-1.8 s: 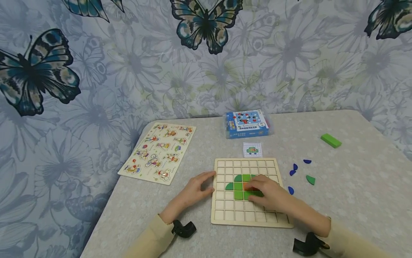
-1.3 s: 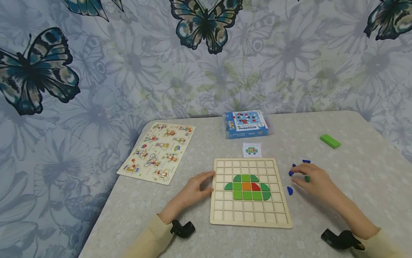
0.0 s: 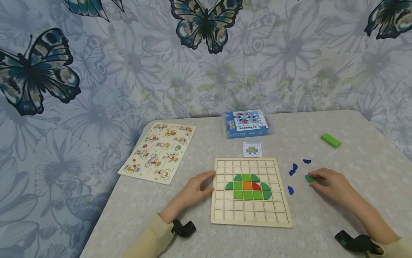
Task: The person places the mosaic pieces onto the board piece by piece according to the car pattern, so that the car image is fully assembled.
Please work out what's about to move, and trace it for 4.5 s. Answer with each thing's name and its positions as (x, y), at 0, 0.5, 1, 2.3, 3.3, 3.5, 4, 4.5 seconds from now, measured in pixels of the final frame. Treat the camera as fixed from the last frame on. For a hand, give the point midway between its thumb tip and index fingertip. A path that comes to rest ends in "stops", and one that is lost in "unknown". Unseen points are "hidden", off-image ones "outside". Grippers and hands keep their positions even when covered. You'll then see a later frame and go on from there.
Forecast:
dark green quarter-circle piece: (310, 178) (301, 181) (292, 183) (285, 177) (230, 191) stops
right hand: (303, 179) (284, 173) (284, 175) (279, 177) (224, 192) (223, 194) (224, 194) (272, 167)

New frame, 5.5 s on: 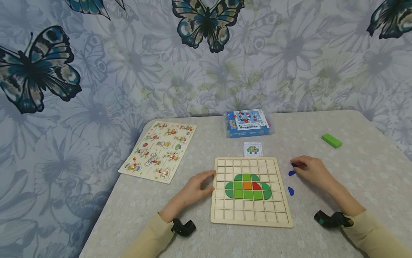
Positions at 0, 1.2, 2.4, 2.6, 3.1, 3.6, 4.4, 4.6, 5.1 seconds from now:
blue semicircle piece: (294, 165) (239, 197) (239, 202) stops
blue semicircle piece: (307, 161) (307, 161) (307, 161) (307, 161) (307, 161) (309, 162) (273, 165) (249, 183) (239, 202)
right hand: (287, 165) (231, 199) (236, 196) (256, 177) (303, 161) (304, 163) (267, 166) (243, 183) (230, 204)

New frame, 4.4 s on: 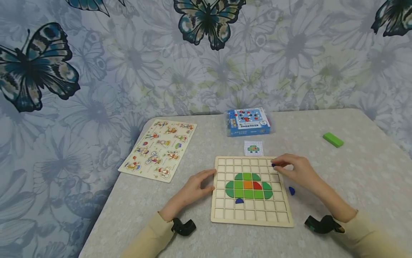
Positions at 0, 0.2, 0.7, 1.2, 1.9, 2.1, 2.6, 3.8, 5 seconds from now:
blue semicircle piece: (274, 165) (250, 183) (239, 202) (240, 204) stops
blue semicircle piece: (292, 173) (292, 173) (292, 173) (292, 173) (292, 173) (292, 173) (292, 173) (285, 170) (259, 201)
right hand: (267, 166) (244, 183) (231, 203) (231, 207) (230, 208) (234, 200) (282, 164) (278, 172) (250, 201)

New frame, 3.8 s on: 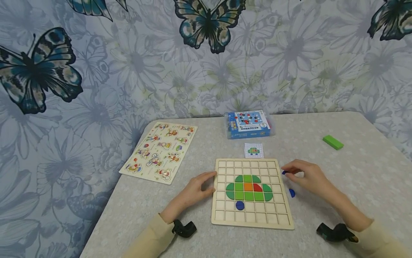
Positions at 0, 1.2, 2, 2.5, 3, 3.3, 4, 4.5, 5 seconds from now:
blue semicircle piece: (285, 172) (259, 203) stops
blue semicircle piece: (292, 193) (292, 193) (292, 193) (292, 193) (291, 192) (290, 193) (272, 196) (260, 207) (259, 206)
right hand: (278, 173) (250, 203) (250, 203) (280, 190) (282, 191) (282, 191) (264, 197) (250, 208) (249, 206)

